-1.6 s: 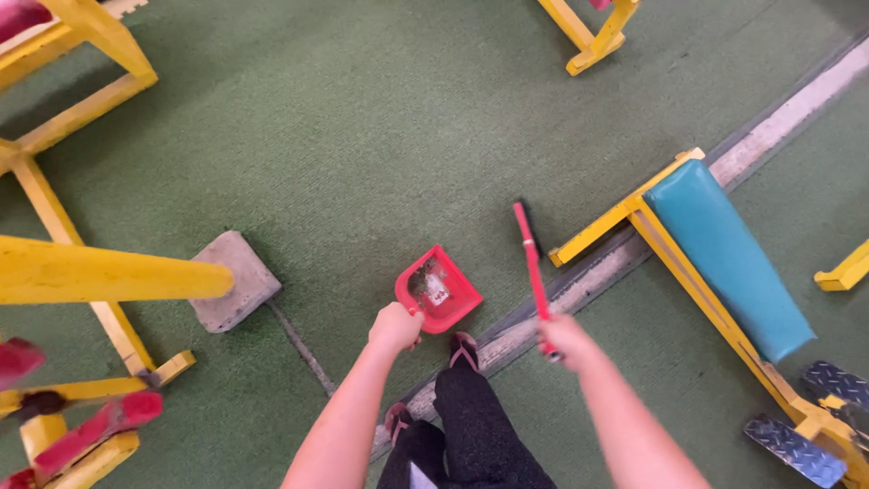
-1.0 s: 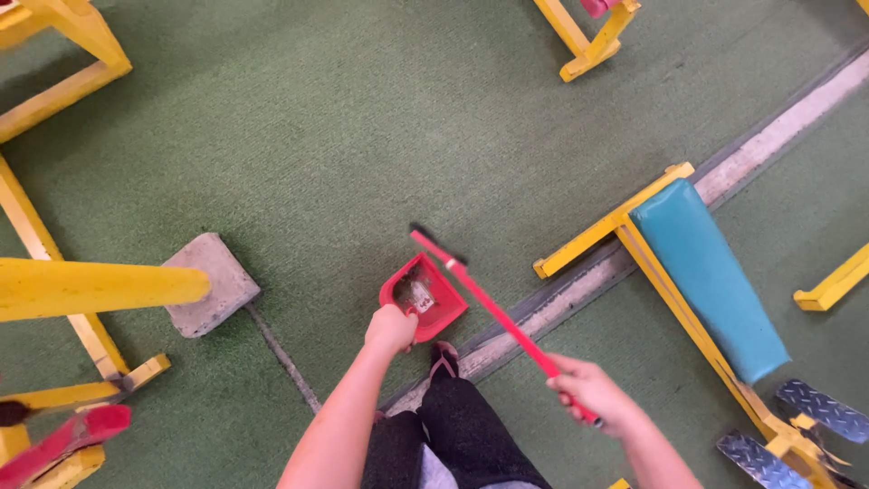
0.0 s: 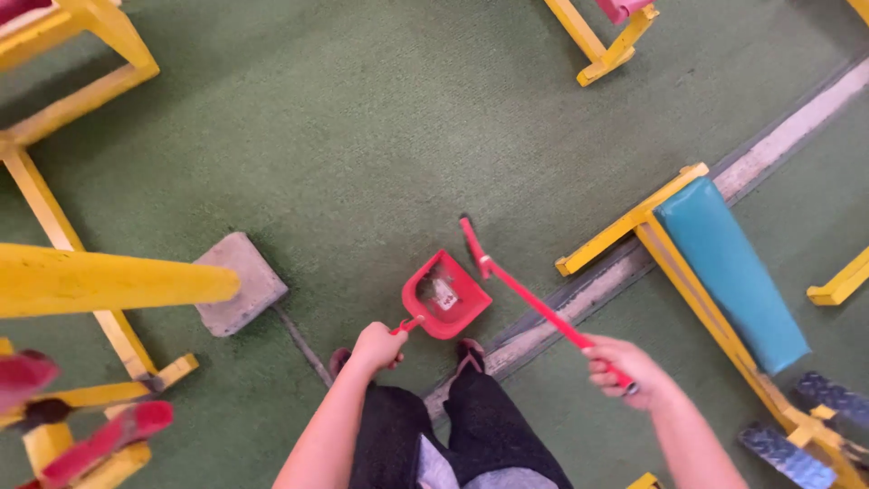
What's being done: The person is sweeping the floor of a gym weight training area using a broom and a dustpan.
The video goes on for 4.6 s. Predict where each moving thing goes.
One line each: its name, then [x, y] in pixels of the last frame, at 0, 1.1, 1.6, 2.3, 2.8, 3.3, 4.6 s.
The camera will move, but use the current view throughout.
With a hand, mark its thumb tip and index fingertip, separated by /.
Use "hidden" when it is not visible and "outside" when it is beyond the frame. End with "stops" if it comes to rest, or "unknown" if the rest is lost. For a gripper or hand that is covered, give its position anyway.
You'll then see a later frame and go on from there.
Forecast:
red long-handled dustpan: [444, 295] [300, 286] [301, 280] [327, 245] [369, 195] [369, 192] [321, 209]
red broom with black bristles: [535, 304] [385, 306] [353, 327] [430, 251] [527, 176] [414, 246] [365, 220]
left hand: [405, 337]/[398, 355] [291, 299]/[284, 322] [294, 295]/[285, 316] [294, 273]/[285, 294] [350, 223]/[346, 240] [359, 209]/[354, 230] [284, 222]/[283, 244]
right hand: [591, 354]/[578, 337] [418, 361]/[416, 345] [346, 384]/[344, 373] [445, 297]/[440, 292] [545, 226]/[542, 231] [438, 301]/[437, 297] [400, 248]/[397, 252]

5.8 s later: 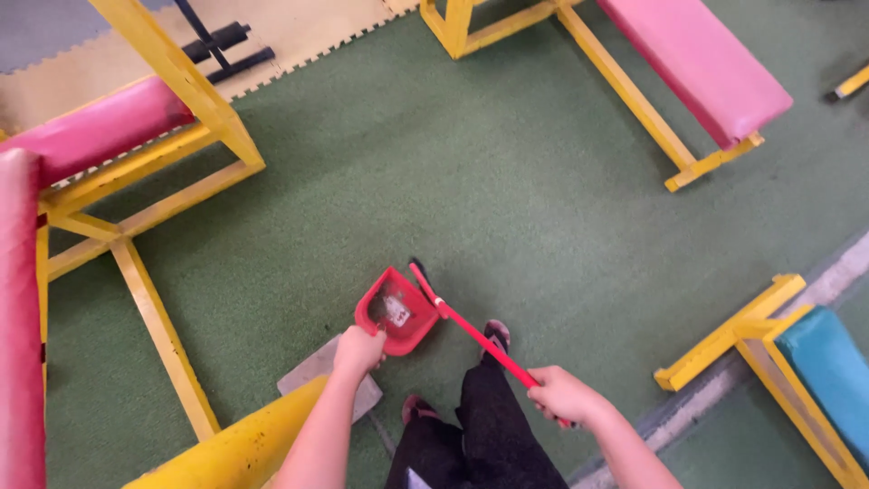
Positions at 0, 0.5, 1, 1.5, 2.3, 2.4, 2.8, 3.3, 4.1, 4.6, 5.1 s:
red long-handled dustpan: [396, 312] [430, 275] [442, 247] [422, 249] [383, 252] [380, 248] [378, 244] [368, 240] [307, 211] [301, 221] [296, 212]
red broom with black bristles: [483, 342] [526, 245] [507, 240] [508, 227] [430, 272] [442, 248] [479, 182] [418, 261] [414, 214] [383, 239] [370, 200]
left hand: [381, 334]/[379, 353] [404, 291]/[400, 309] [427, 260]/[425, 278] [386, 261]/[382, 281] [371, 261]/[363, 278] [367, 261]/[361, 277] [368, 254]/[362, 270] [356, 254]/[355, 275] [299, 231]/[294, 245] stops
right hand: [533, 396]/[516, 386] [560, 278]/[551, 280] [519, 282]/[516, 285] [561, 240]/[549, 239] [460, 306]/[455, 308] [482, 271]/[472, 272] [510, 216]/[507, 220] [448, 295]/[444, 298] [424, 254]/[425, 255] [432, 257]/[424, 262] [413, 207]/[403, 211]

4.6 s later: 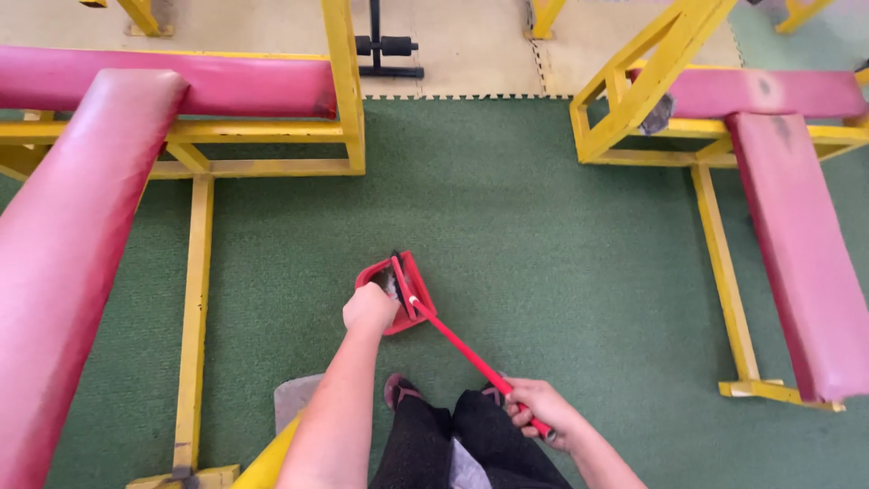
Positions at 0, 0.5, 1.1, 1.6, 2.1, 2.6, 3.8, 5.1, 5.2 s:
red long-handled dustpan: [392, 291] [391, 279] [398, 265] [454, 236] [458, 241] [454, 249] [404, 194] [391, 186] [395, 183]
red broom with black bristles: [464, 350] [468, 305] [507, 227] [517, 209] [533, 226] [505, 246] [471, 235] [424, 219] [437, 208]
left hand: [395, 300]/[379, 302] [388, 299]/[376, 302] [379, 287]/[374, 305] [435, 260]/[436, 279] [450, 259]/[454, 278] [447, 272]/[449, 282] [397, 198]/[384, 208] [372, 200]/[363, 212] [370, 196]/[365, 206]
right hand: [508, 397]/[495, 393] [510, 337]/[493, 328] [554, 249]/[543, 245] [535, 243]/[534, 244] [587, 244]/[569, 238] [531, 288]/[525, 288] [464, 275]/[461, 280] [449, 250]/[448, 251] [463, 245]/[462, 244]

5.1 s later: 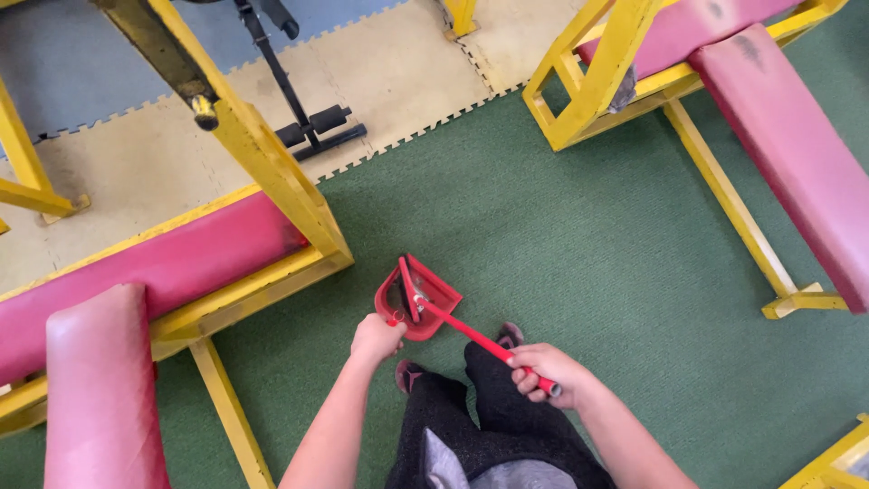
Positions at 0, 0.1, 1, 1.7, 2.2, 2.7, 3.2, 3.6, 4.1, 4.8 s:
red long-handled dustpan: [415, 299] [419, 294] [473, 193] [482, 195] [474, 196] [444, 206] [429, 207] [438, 178] [468, 162] [461, 150]
red broom with black bristles: [470, 333] [481, 319] [585, 173] [560, 218] [526, 220] [490, 248] [472, 239] [491, 196] [566, 152] [532, 169]
left hand: [404, 324]/[399, 338] [400, 321]/[399, 332] [458, 221]/[449, 233] [467, 214]/[451, 225] [475, 208]/[454, 216] [439, 231]/[436, 248] [396, 229]/[386, 248] [407, 195]/[396, 212] [435, 177]/[423, 195] [438, 162]/[422, 181]
right hand: [512, 362]/[510, 361] [525, 355]/[523, 352] [589, 212]/[585, 214] [613, 248]/[594, 241] [541, 268]/[536, 270] [518, 291]/[505, 283] [492, 262]/[487, 264] [504, 228]/[503, 234] [566, 184]/[558, 188] [563, 199]/[552, 201]

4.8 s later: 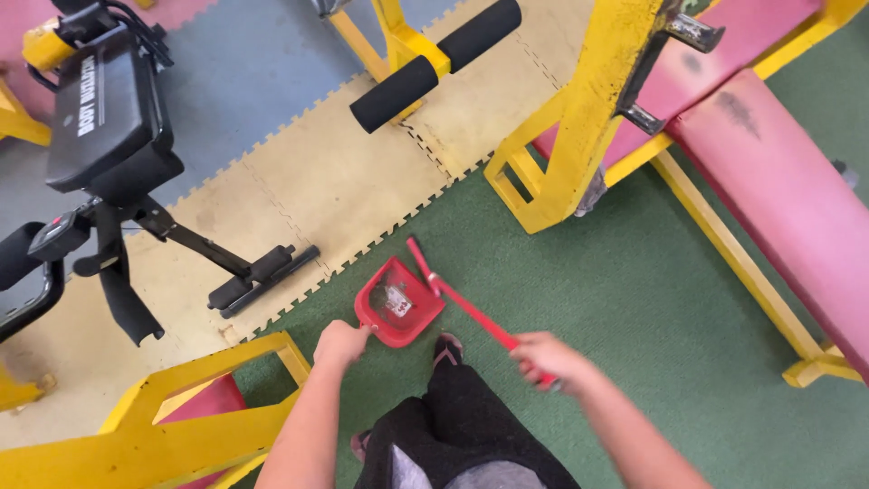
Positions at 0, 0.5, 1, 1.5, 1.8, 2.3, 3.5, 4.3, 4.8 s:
red long-handled dustpan: [398, 303] [400, 296] [392, 305] [387, 311] [376, 316] [331, 359] [310, 356] [362, 374] [483, 395]
red broom with black bristles: [478, 316] [472, 281] [495, 274] [445, 332] [457, 352] [439, 340] [373, 374] [439, 434] outside
left hand: [373, 327]/[360, 353] [375, 325]/[363, 351] [378, 320]/[367, 334] [376, 323]/[367, 335] [359, 350]/[350, 361] [326, 388]/[323, 401] [308, 371]/[302, 384] [340, 409]/[338, 435] [438, 421]/[429, 442]
right hand: [513, 357]/[505, 349] [480, 343]/[483, 335] [548, 320]/[539, 295] [468, 390]/[465, 366] [500, 399]/[493, 373] [449, 383]/[446, 384] [400, 424]/[391, 405] [472, 482]/[463, 477] outside

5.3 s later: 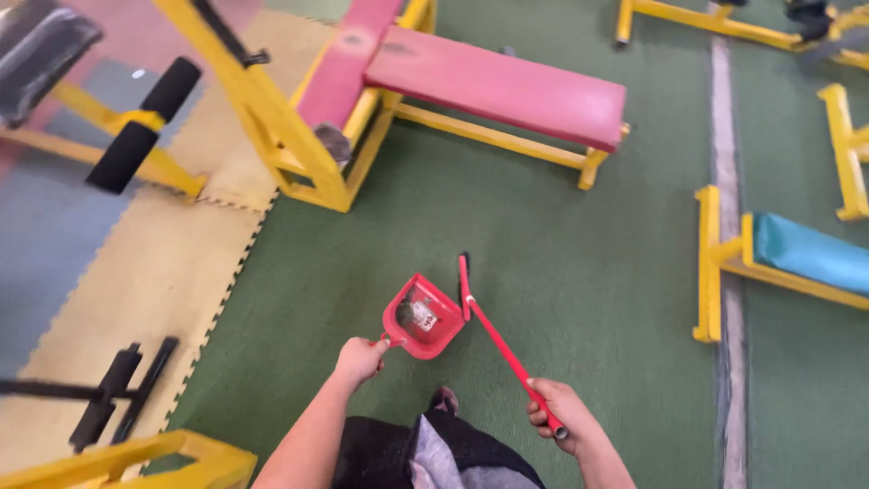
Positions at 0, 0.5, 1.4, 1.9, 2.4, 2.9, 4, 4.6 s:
red long-handled dustpan: [422, 316] [501, 324] [516, 319] [503, 314] [500, 310] [474, 249] [501, 248] [495, 247]
red broom with black bristles: [504, 349] [640, 424] [590, 408] [514, 376] [523, 381] [551, 320] [560, 318] [616, 311]
left hand: [388, 344]/[381, 365] [460, 327]/[443, 338] [490, 321]/[472, 333] [489, 330]/[479, 340] [475, 307]/[467, 315] [457, 259]/[452, 267] [480, 256]/[468, 269] [479, 248]/[462, 257]
right hand: [531, 380]/[532, 390] [654, 455]/[648, 469] [615, 481]/[608, 466] [484, 414]/[478, 420] [502, 439]/[502, 426] [551, 365]/[548, 363] [529, 352]/[528, 351] [636, 364]/[631, 356]

